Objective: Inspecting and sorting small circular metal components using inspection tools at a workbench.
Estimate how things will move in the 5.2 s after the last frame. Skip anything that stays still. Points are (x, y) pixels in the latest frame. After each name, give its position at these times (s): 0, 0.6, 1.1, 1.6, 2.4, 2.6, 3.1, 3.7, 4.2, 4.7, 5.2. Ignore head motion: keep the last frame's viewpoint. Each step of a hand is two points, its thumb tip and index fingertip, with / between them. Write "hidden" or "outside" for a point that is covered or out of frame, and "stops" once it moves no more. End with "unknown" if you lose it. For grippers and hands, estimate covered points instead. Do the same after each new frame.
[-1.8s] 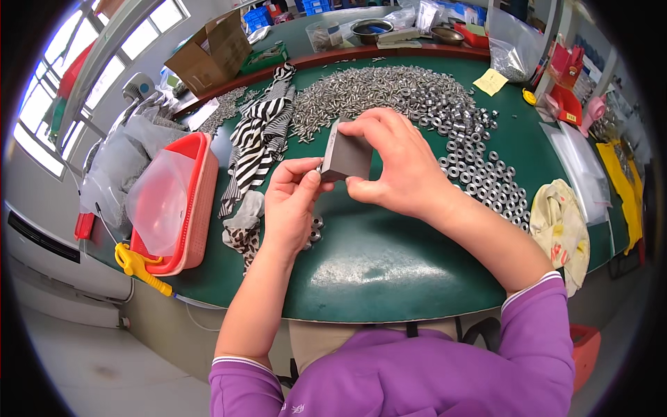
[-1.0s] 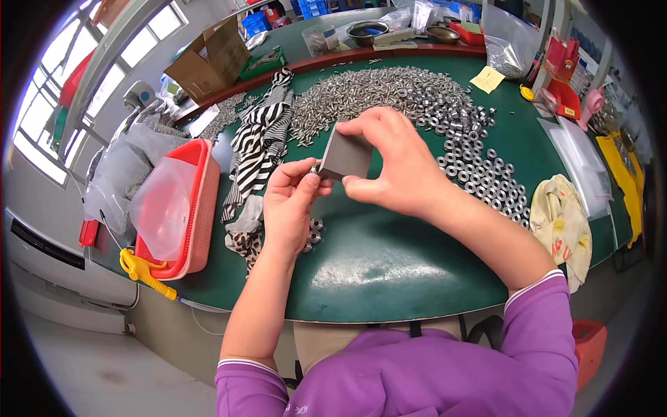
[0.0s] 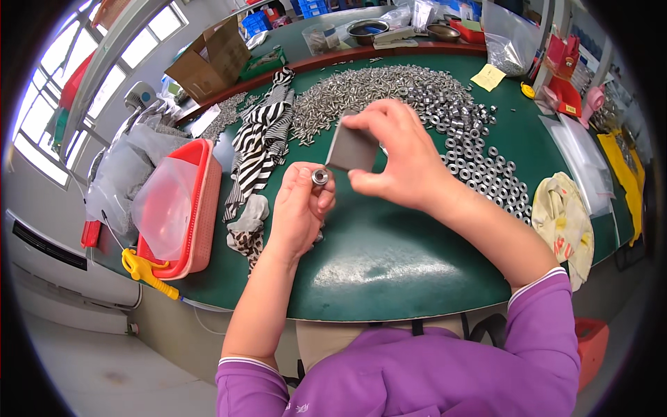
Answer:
small silver metal ring: (320, 177) (322, 178) (323, 178) (303, 163) (303, 168) (296, 171) (298, 178) (303, 184) (307, 187) (296, 182) (301, 183)
dark gray sanding block: (352, 147) (343, 164) (377, 142) (352, 188) stops
white craft knife: (406, 171) (406, 171) (406, 171) (406, 171) (358, 147) (345, 160) (339, 175) (318, 181) (322, 185) (328, 187) (312, 188)
left hand: (304, 166)/(317, 170) (306, 165)/(320, 173) (308, 167)/(323, 167) (287, 165)/(298, 146) (282, 159)/(303, 154) (271, 159)/(300, 156) (272, 159)/(303, 172) (288, 162)/(306, 176) (297, 164)/(307, 179) (278, 159)/(297, 175) (290, 159)/(300, 177)
right hand: (362, 170)/(353, 122) (354, 190)/(339, 142) (374, 160)/(372, 121) (394, 158)/(398, 134) (376, 155)/(353, 136) (362, 170)/(346, 151) (362, 187)/(338, 162) (364, 199)/(335, 180) (367, 208)/(339, 186) (355, 202)/(331, 182) (350, 206)/(334, 196)

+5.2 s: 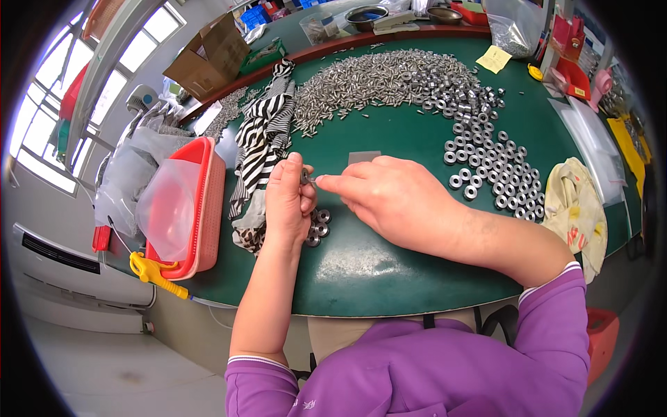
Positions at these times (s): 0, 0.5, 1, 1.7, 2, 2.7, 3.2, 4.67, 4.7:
small silver metal ring: (304, 176) (310, 179) (312, 175) (306, 173) (307, 169) (310, 157) (300, 156) (306, 157) (307, 158)
white craft knife: (314, 181) (337, 177) (338, 176) (342, 170) (329, 152) (342, 159) (341, 157) (337, 163) (337, 163)
left hand: (291, 152)/(303, 170) (301, 154)/(304, 174) (304, 155)/(305, 175) (293, 153)/(300, 171) (305, 158)/(301, 146) (311, 164)/(297, 142) (285, 158)/(289, 142) (301, 165)/(295, 140) (302, 164)/(294, 139)
right hand: (354, 198)/(336, 188) (363, 199)/(338, 185) (360, 192)/(342, 182) (355, 187)/(332, 173) (367, 167)/(342, 149) (359, 165)/(341, 151) (361, 168)/(346, 152) (361, 178)/(342, 154) (361, 179)/(342, 155)

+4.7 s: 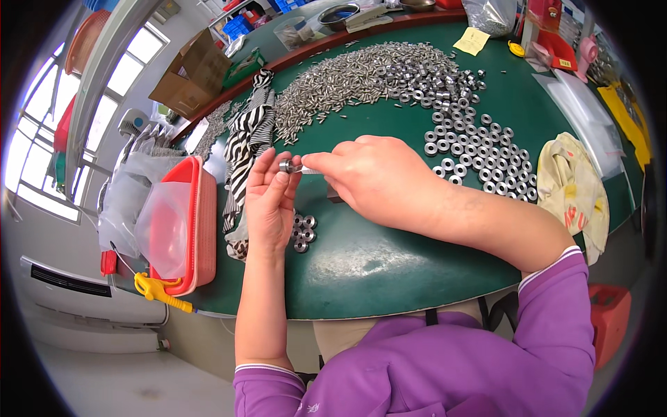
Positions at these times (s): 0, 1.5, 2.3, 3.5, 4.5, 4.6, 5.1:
small silver metal ring: (287, 167) (295, 170) (295, 171) (293, 169) (295, 170) stops
white craft knife: (311, 170) (328, 166) (328, 166) (311, 172) (329, 168) (329, 167) (402, 162)
right hand: (338, 182)/(317, 161) (340, 185)/(322, 169) (339, 185)/(321, 167) (340, 189)/(324, 165) (342, 188)/(324, 168) (342, 189)/(325, 168) (343, 190)/(330, 174)

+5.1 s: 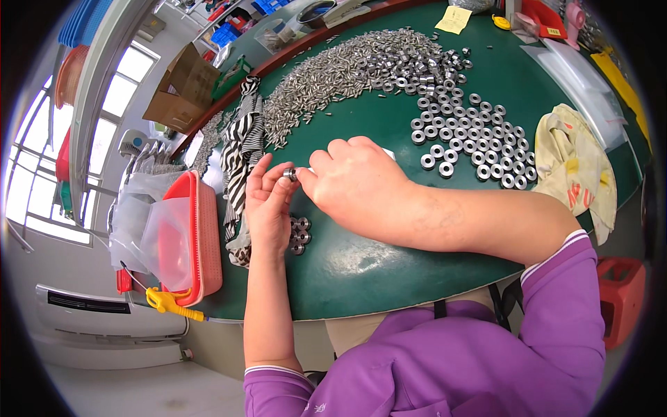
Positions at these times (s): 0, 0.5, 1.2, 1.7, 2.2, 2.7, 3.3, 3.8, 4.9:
small silver metal ring: (290, 175) (285, 173) (285, 176) (283, 171) (280, 170) (275, 172) (278, 171) (283, 173) (287, 170)
white craft knife: (388, 154) (317, 167) (311, 167) (316, 156) (295, 153) (289, 161) (294, 172) (297, 176) (293, 165)
left hand: (285, 178)/(269, 156) (281, 180)/(262, 154) (277, 177)/(267, 156) (273, 175)/(264, 154) (266, 170)/(264, 154) (258, 171)/(266, 158) (266, 175)/(270, 157) (275, 175)/(269, 153) (284, 175)/(271, 154)
right hand: (331, 190)/(316, 175) (332, 187)/(310, 168) (325, 186)/(307, 172) (332, 176)/(311, 159) (341, 159)/(305, 144) (336, 162)/(299, 153) (334, 183)/(303, 160) (335, 189)/(307, 167) (335, 173)/(306, 154)

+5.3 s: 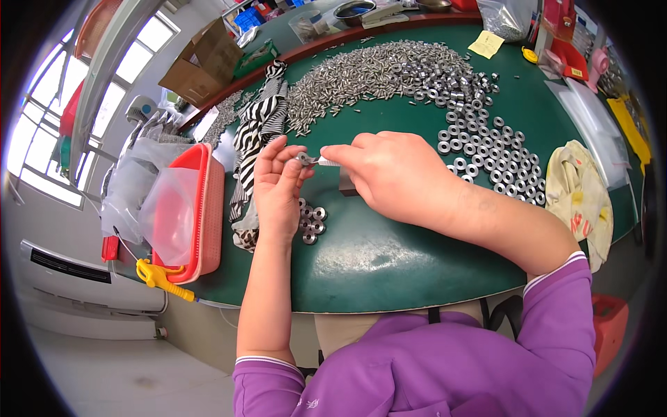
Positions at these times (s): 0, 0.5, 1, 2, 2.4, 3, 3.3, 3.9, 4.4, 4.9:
small silver metal ring: (303, 160) (300, 159) (306, 160) (297, 166) (299, 158) (305, 163) (309, 164) (315, 170) (301, 161) (259, 173)
white craft knife: (328, 162) (326, 163) (326, 164) (339, 161) (343, 154) (324, 164) (346, 159) (343, 164) (356, 133) (378, 132)
left hand: (296, 160)/(284, 138) (288, 159)/(293, 143) (295, 162)/(298, 146) (280, 156)/(296, 156) (286, 156)/(294, 146) (296, 161)/(299, 150) (300, 161)/(304, 153) (309, 162)/(312, 165) (287, 153)/(303, 156) (241, 179)/(253, 158)
right hand: (358, 172)/(336, 153) (353, 178)/(333, 157) (357, 183)/(334, 157) (353, 180)/(332, 163) (352, 180)/(333, 154) (360, 182)/(335, 157) (359, 182)/(337, 157) (356, 183)/(343, 168) (362, 154)/(347, 140) (395, 138)/(377, 119)

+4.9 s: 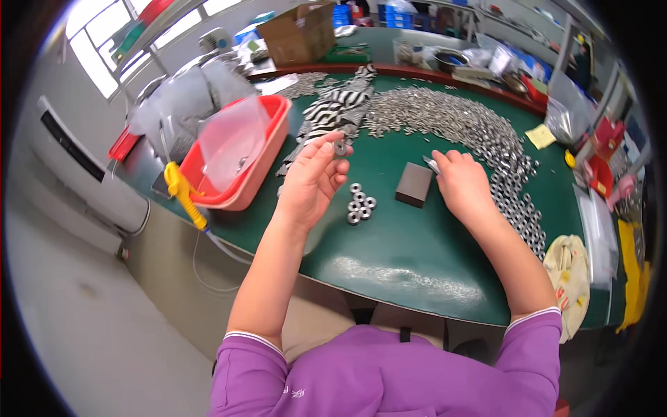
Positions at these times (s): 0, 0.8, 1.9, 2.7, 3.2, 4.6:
small silver metal ring: (340, 147) (183, 288) (167, 322) (167, 320) (165, 319) (164, 314)
white craft knife: (434, 166) (441, 189) stops
yellow air blow gun: (181, 191) (197, 181) (217, 298) (218, 306) (218, 311) (217, 316)
left hand: (325, 143)/(338, 134) (190, 291)/(158, 276) (171, 322)/(140, 320) (167, 324)/(158, 315) (161, 326)/(159, 316) (162, 322)/(159, 309)
right hand: (446, 176)/(439, 155) (189, 206)/(205, 188) (228, 310)/(219, 286) (233, 314)/(220, 291) (234, 316)/(222, 295) (232, 322)/(218, 301)

